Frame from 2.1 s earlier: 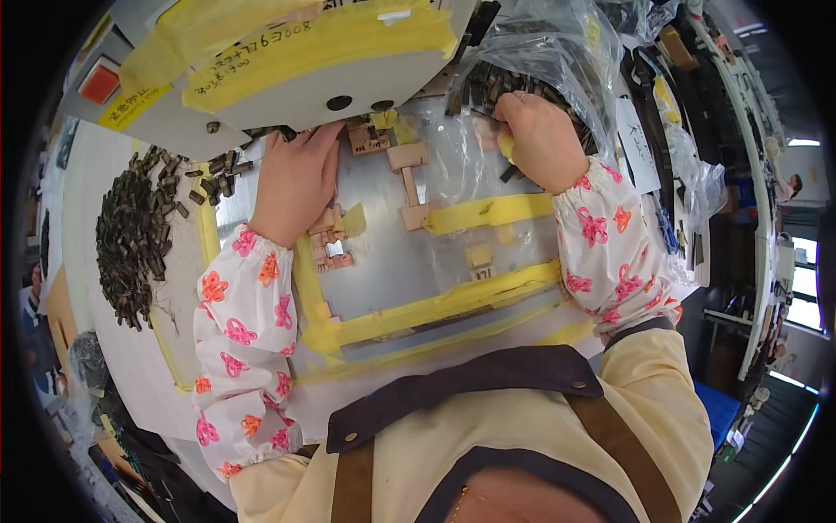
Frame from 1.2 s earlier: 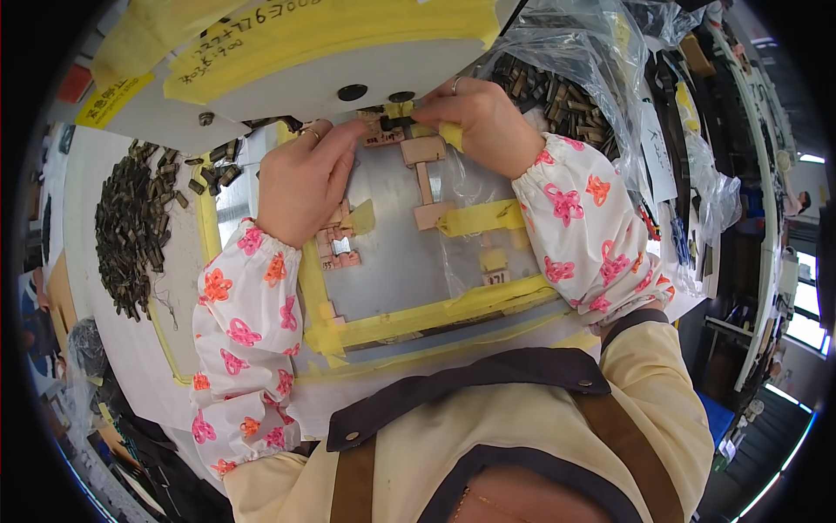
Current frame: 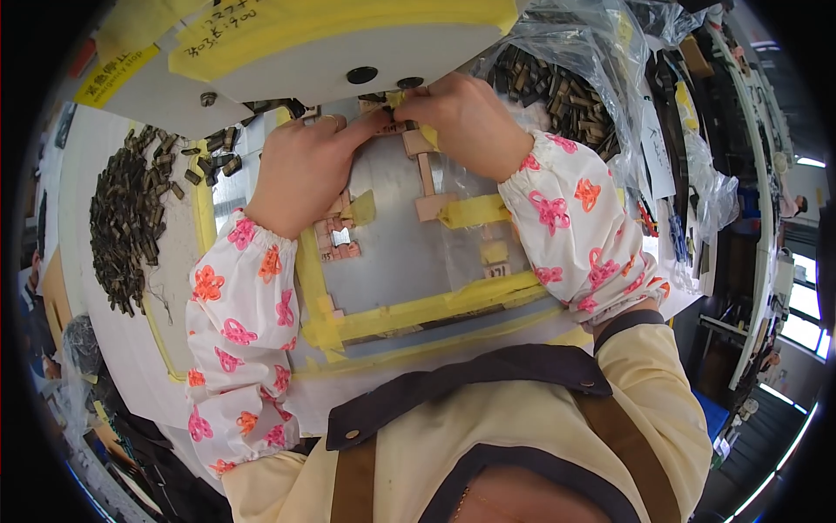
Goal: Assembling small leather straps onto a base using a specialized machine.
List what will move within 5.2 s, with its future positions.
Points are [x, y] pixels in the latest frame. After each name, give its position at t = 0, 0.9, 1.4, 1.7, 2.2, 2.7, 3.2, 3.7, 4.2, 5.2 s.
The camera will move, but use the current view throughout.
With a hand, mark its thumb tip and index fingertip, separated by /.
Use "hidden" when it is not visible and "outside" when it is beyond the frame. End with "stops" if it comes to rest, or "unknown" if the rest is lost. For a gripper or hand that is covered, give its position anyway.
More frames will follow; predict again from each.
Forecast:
left hand: [351, 139]/[378, 119] [337, 134]/[365, 112] [337, 134]/[365, 113] [306, 124]/[316, 115] [344, 123]/[358, 103] [336, 119]/[353, 102] [363, 129]/[367, 129] [365, 128]/[360, 137] [348, 121]/[354, 112] [343, 137]/[366, 122]
right hand: [426, 116]/[401, 113] [421, 111]/[398, 111] [419, 115]/[395, 112] [443, 114]/[422, 98] [534, 102]/[521, 86] [527, 100]/[517, 90] [421, 110]/[421, 102] [420, 134]/[412, 119] [444, 118]/[428, 106] [429, 117]/[399, 112]

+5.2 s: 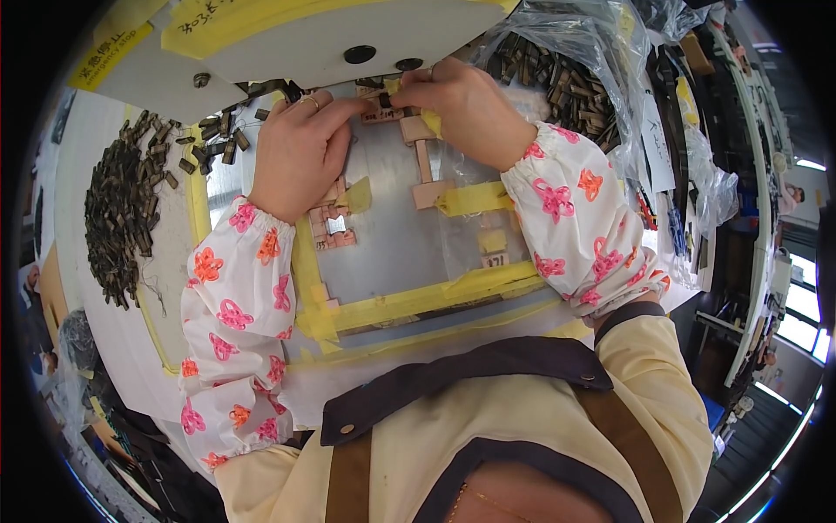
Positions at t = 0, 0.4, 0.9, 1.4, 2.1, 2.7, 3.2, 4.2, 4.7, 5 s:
small dark leather strap: hidden hidden hidden hidden hidden [525, 148] [464, 80] [392, 101] [398, 99] [399, 97]
left hand: [341, 123]/[364, 108] [348, 122]/[381, 102] [330, 117]/[361, 96] [333, 116]/[361, 97] [316, 106]/[332, 96] [307, 109]/[312, 88] [330, 101]/[338, 88] [338, 119]/[353, 111] [343, 125]/[359, 113] [340, 122]/[366, 107]
right hand: [428, 103]/[398, 98] [422, 106]/[405, 102] [423, 96]/[401, 94] [421, 93]/[398, 95] [447, 94]/[424, 80] [546, 149]/[540, 139] [473, 102]/[485, 90] [438, 104]/[423, 95] [445, 97]/[426, 87] [445, 95]/[432, 89]

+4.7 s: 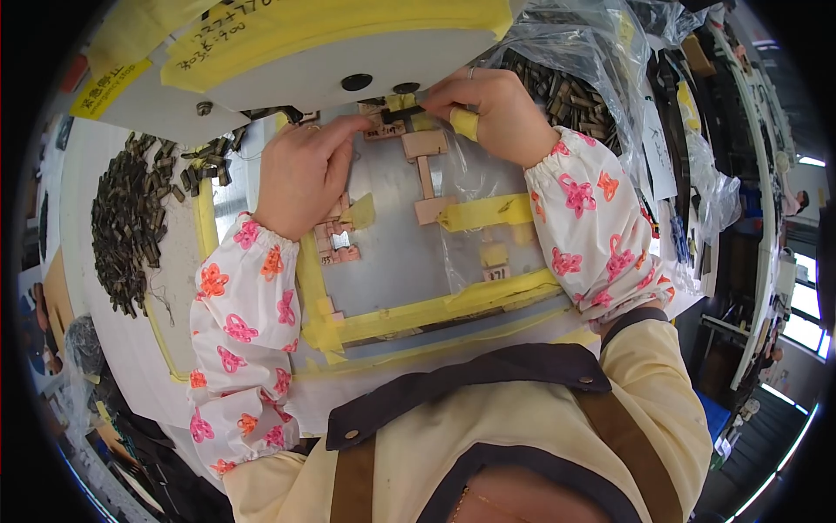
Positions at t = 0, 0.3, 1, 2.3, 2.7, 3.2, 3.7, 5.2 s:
small dark leather strap: [401, 114] [402, 112] [401, 112] [386, 117] [383, 107] [385, 102] [384, 106] hidden
left hand: [347, 140]/[363, 128] [344, 137]/[370, 122] [356, 134]/[387, 118] [346, 138]/[379, 115] [334, 132]/[365, 113] [334, 130]/[365, 111] [342, 129]/[364, 113] [333, 144]/[360, 120]
right hand: [448, 111]/[429, 101] [447, 109]/[434, 103] [423, 117]/[408, 107] [430, 117]/[396, 113] [424, 110]/[403, 108] [428, 110]/[401, 107] [430, 119]/[401, 108] [447, 118]/[440, 105]

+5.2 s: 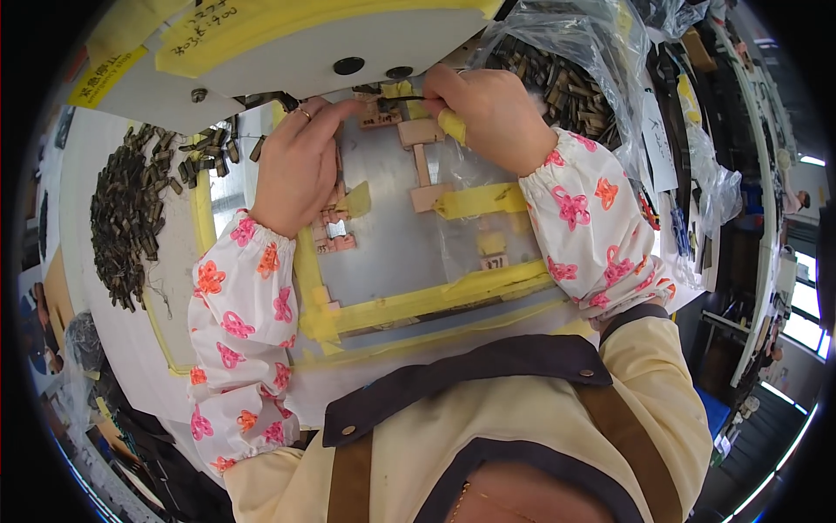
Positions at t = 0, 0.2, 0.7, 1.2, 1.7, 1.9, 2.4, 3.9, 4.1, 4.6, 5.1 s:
small dark leather strap: [401, 99] [396, 107] [397, 103] [385, 104] [383, 106] [389, 105] [381, 97] hidden hidden hidden hidden
left hand: [328, 135]/[354, 111] [348, 130]/[357, 120] [355, 128]/[368, 115] [344, 126]/[365, 115] [346, 131]/[375, 112] [344, 130]/[378, 106] [330, 128]/[362, 105] [317, 120]/[349, 102] [346, 123]/[381, 104] [334, 90]/[351, 72] [275, 108]/[285, 91]
right hand: [442, 107]/[435, 95] [443, 109]/[426, 96] [437, 104]/[431, 96] [416, 108]/[402, 100] [421, 111]/[401, 104] [419, 111]/[402, 106] [422, 103]/[402, 100] [406, 127]/[405, 101] [490, 183]/[497, 160] [566, 267]/[589, 250] [576, 278]/[602, 263]

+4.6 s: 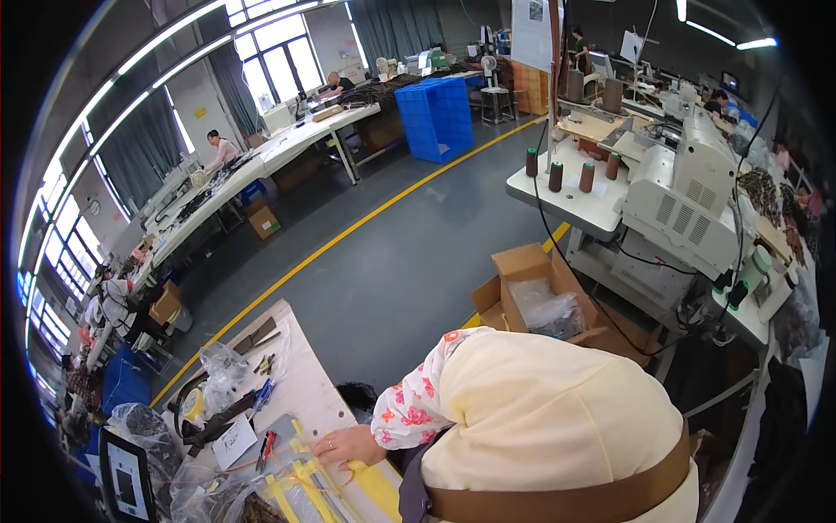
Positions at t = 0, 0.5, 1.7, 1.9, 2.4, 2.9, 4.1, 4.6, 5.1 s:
clear plastic bag of leather straps: [222, 502] [222, 502] outside outside outside outside outside stops
right hand: [344, 468]/[322, 462] [343, 461]/[318, 459] [236, 507]/[221, 502] [205, 517]/[203, 512] outside [261, 521]/outside outside outside outside

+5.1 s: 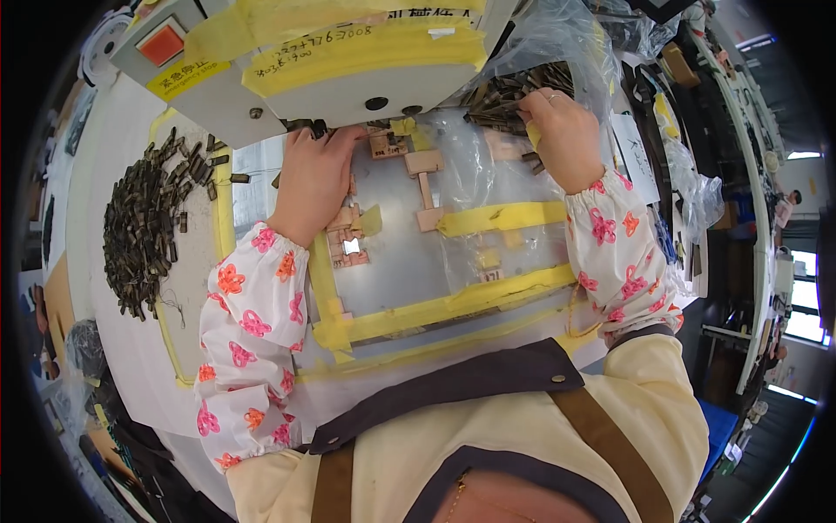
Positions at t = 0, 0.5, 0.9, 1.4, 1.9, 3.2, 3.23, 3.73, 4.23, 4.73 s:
small dark leather strap: [520, 105] [417, 136] [401, 150] [404, 137] [406, 139] [393, 138] [394, 138] [396, 137] [391, 130] [389, 130]
left hand: [344, 145]/[359, 132] [362, 148]/[373, 142] [369, 152]/[364, 153] [358, 144]/[366, 136] [359, 158]/[389, 140] [356, 156]/[380, 144] [356, 155]/[379, 144] [356, 157]/[384, 138] [342, 152]/[370, 133] [341, 157]/[370, 133]
right hand: [531, 117]/[528, 108] [450, 129]/[446, 117] [413, 159]/[405, 142] [442, 138]/[428, 130] [429, 136]/[417, 127] [423, 144]/[406, 136] stops

